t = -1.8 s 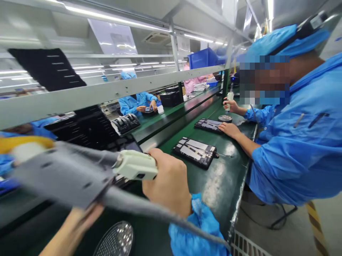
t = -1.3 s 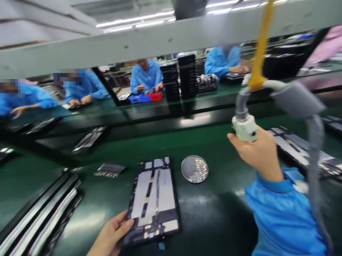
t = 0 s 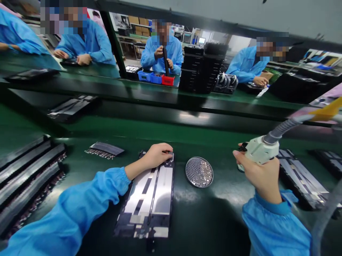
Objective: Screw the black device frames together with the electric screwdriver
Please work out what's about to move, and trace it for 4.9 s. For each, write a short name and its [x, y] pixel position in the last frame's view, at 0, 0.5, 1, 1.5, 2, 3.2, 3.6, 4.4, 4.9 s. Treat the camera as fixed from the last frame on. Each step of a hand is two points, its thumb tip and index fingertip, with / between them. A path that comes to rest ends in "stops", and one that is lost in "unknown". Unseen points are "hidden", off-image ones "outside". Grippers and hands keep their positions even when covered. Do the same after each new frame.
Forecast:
white electric screwdriver: [259, 151] [260, 149] [210, 154] [198, 152] [199, 152] [219, 163] [219, 167] [189, 166] [185, 165]
left hand: [171, 154]/[172, 152] [172, 168]/[175, 158] [182, 188]/[180, 170] [183, 188]/[181, 170] [184, 188]/[180, 171] [182, 190]/[179, 174] [181, 191]/[179, 172] stops
right hand: [235, 150]/[240, 147] [232, 149]/[240, 146] [190, 154]/[190, 146] [181, 156]/[181, 149] [180, 157]/[181, 153] [199, 165]/[200, 159] [203, 167]/[201, 157] [176, 170]/[173, 161] [173, 170]/[171, 161]

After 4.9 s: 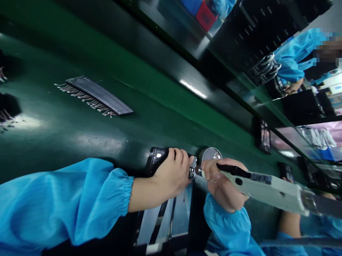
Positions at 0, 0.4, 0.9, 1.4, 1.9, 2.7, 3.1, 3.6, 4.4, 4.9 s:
white electric screwdriver: [259, 188] [261, 188] [259, 188] [260, 188] [261, 188] [257, 187] [259, 183] [306, 191] [308, 176] [285, 184]
black device frame with silver panels: [166, 204] [166, 204] [166, 204] [166, 204] [166, 204] [166, 204] [166, 204] [166, 204] [162, 201] [176, 153]
left hand: [190, 178]/[191, 156] [190, 178]/[191, 156] [189, 177]/[191, 156] [190, 178]/[191, 156] [190, 177]/[192, 156] [190, 177]/[191, 156] [188, 176]/[188, 161] [188, 175]/[189, 165] [158, 254]/[167, 245] [166, 201]/[178, 195]
right hand: [217, 172]/[223, 164] [219, 171]/[225, 164] [217, 171]/[222, 164] [217, 173]/[223, 165] [218, 173]/[223, 164] [214, 171]/[221, 164] [220, 170]/[230, 163] [262, 170]/[276, 165] [283, 168]/[284, 160] [253, 169]/[259, 163]

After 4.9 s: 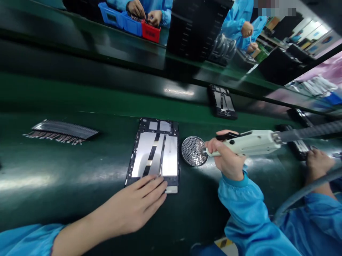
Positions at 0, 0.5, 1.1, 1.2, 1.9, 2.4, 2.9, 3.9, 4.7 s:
white electric screwdriver: [247, 144] [229, 140] [228, 142] [243, 144] [233, 211] [228, 210] [253, 195] [233, 146] [250, 180]
left hand: [154, 204]/[165, 194] [167, 191]/[173, 185] [169, 194]/[172, 188] [170, 195]/[172, 192] [174, 202]/[171, 200] [174, 202]/[171, 201] [162, 197]/[170, 190] [164, 193]/[174, 183] [169, 197]/[172, 188]
right hand: [217, 141]/[222, 134] [206, 141]/[210, 134] [206, 141]/[210, 135] [214, 144]/[219, 136] [193, 199]/[193, 187] [188, 197]/[189, 192] [211, 183]/[214, 173] [208, 144]/[214, 139] [211, 168]/[216, 158]

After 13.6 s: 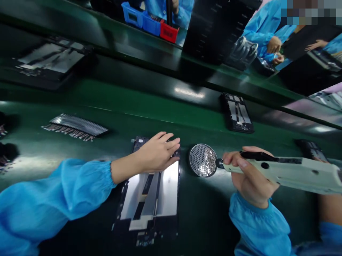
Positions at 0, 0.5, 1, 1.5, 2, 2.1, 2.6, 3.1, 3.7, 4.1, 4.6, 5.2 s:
white electric screwdriver: [283, 172] [254, 175] [221, 163] [219, 163] [257, 177] [259, 180] [249, 173] [247, 171] [223, 193] [214, 192] [213, 192] [279, 187]
black device frame with silver panels: [150, 188] [150, 188] [150, 188] [150, 188] [150, 188] [150, 188] [150, 188] [150, 188] [150, 188] [150, 188] [150, 188] [152, 216]
left hand: [179, 155]/[180, 148] [179, 187]/[179, 167] [182, 188]/[179, 166] [182, 188]/[179, 166] [180, 187]/[184, 167] [180, 186]/[185, 170] [179, 186]/[183, 171] [179, 188]/[180, 165] [179, 189]/[179, 162] [180, 188]/[179, 162] [179, 189]/[177, 162] outside
right hand: [241, 159]/[247, 149] [208, 163]/[211, 151] [189, 160]/[188, 151] [188, 160]/[187, 155] [217, 166]/[220, 156] [225, 169]/[228, 159] [217, 164]/[221, 157] [217, 164]/[221, 155] [184, 181]/[188, 169] [182, 181]/[179, 170] [180, 179]/[179, 169] [226, 170]/[233, 156]

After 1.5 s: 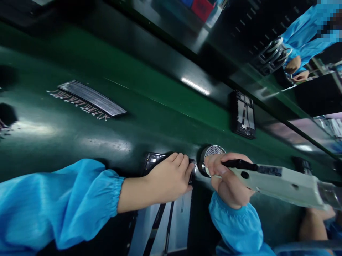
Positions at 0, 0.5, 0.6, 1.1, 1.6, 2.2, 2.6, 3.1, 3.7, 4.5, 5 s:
white electric screwdriver: [270, 181] [303, 202] [296, 201] [278, 189] [276, 187] [274, 215] [270, 214] [268, 214] [339, 222] [287, 156] [303, 165]
black device frame with silver panels: [163, 208] [163, 208] [163, 208] [163, 208] [163, 208] [163, 208] [163, 208] [163, 208] [164, 206] [193, 67] [193, 67]
black device frame with silver panels: [244, 114] [244, 114] [244, 114] [244, 114] [244, 114] [244, 114] [244, 114] [244, 114] [244, 114] [207, 96] [180, 136]
left hand: [192, 186]/[192, 163] [191, 184]/[196, 166] [192, 184]/[197, 168] [190, 184]/[195, 169] [189, 185]/[193, 162] [190, 186]/[192, 160] [191, 186]/[192, 160] [190, 186]/[190, 159] outside/[171, 255] [204, 114]/[211, 104] [157, 158]/[179, 146]
right hand: [220, 166]/[224, 162] [247, 177]/[257, 168] [251, 180]/[260, 172] [240, 172]/[247, 167] [239, 172]/[248, 165] [216, 188]/[223, 176] [213, 187]/[218, 178] [212, 185]/[217, 176] [264, 186]/[280, 175] [275, 149]/[274, 145] [285, 155]/[279, 154]

